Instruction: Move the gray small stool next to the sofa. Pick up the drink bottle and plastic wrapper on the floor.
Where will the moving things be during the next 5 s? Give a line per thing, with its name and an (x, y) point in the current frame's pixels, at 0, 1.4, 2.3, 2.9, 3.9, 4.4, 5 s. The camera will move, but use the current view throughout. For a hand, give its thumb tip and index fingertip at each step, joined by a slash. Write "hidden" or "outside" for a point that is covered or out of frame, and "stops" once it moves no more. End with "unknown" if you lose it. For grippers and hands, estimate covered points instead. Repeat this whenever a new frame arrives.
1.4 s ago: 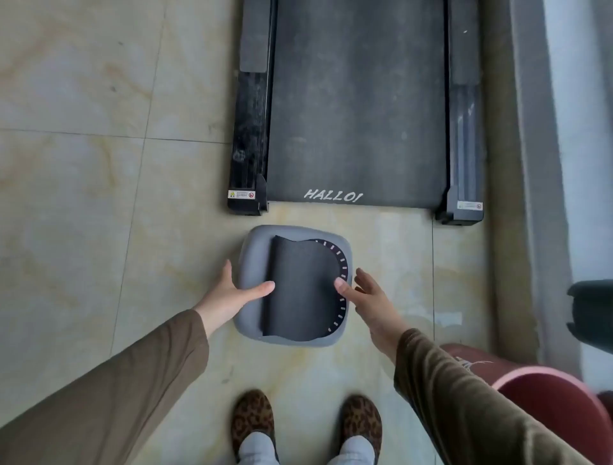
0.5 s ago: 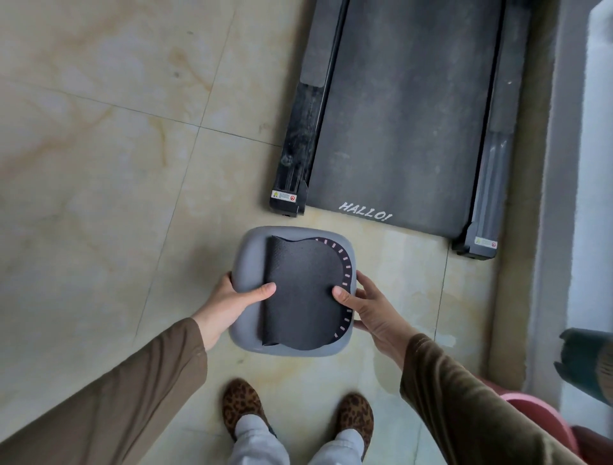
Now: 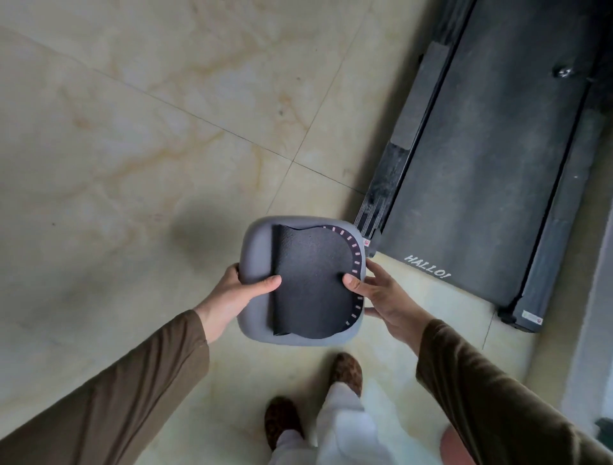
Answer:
gray plastic stool: (302, 281) (154, 46) outside outside outside stops
black Hello Kitty cushion: (316, 281) outside outside outside outside stops
left hand: (281, 281)/(273, 272) outside/(103, 12) outside outside outside outside outside
right hand: (342, 278)/(348, 258) outside outside outside outside outside outside

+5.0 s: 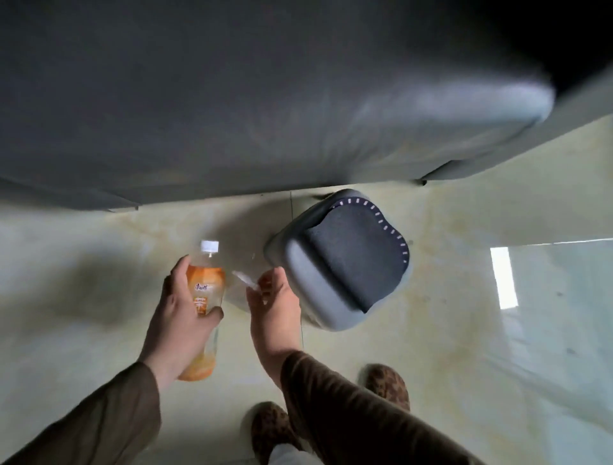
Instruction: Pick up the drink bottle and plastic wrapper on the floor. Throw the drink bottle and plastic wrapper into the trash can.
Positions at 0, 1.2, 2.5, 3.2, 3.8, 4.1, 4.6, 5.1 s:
orange drink bottle: (202, 314) outside outside outside outside outside outside outside
clear plastic wrapper: (246, 281) outside outside outside outside outside outside outside
left hand: (218, 311)/(188, 257) outside outside outside outside outside outside outside
right hand: (255, 290)/(262, 292) outside outside outside outside outside outside outside

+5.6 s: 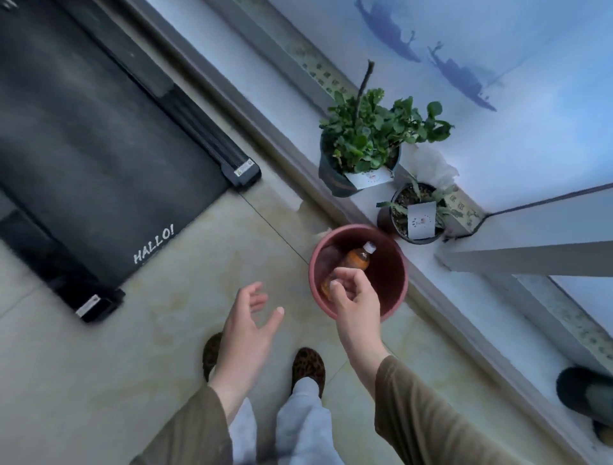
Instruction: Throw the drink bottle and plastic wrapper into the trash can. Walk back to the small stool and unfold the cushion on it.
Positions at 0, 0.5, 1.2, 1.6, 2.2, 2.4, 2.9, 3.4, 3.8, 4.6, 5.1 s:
left hand: (279, 309)/(265, 285) (74, 384)/(57, 378) outside outside outside outside outside outside outside outside outside
right hand: (336, 284)/(332, 275) (149, 309)/(137, 303) outside outside outside outside outside outside outside outside outside

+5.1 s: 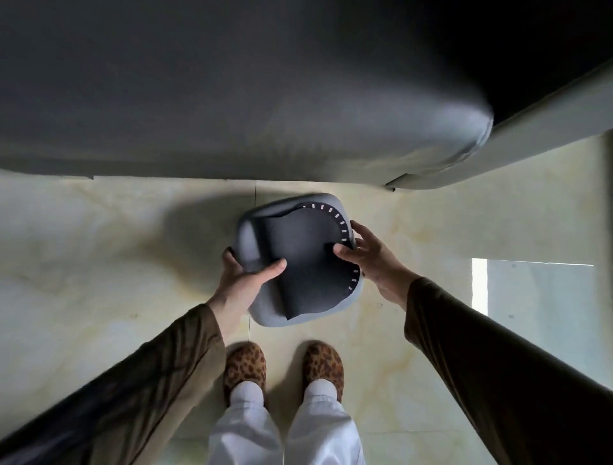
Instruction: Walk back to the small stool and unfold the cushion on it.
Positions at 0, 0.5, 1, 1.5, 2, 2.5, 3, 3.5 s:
black Hello Kitty cushion: (310, 260) (315, 259) (312, 243) (322, 250) (299, 260) stops
left hand: (284, 264)/(248, 252) (290, 256)/(235, 228) (338, 260)/(338, 251) (325, 259)/(321, 259) (221, 256)/(223, 251) (216, 246)/(209, 229) (297, 267)/(294, 231) (239, 277)/(224, 231)
right hand: (332, 248)/(342, 224) (337, 256)/(355, 235) (353, 259)/(354, 258) (346, 258)/(344, 266) (380, 258)/(377, 261) (395, 256)/(392, 240) (308, 266)/(313, 232) (381, 271)/(387, 230)

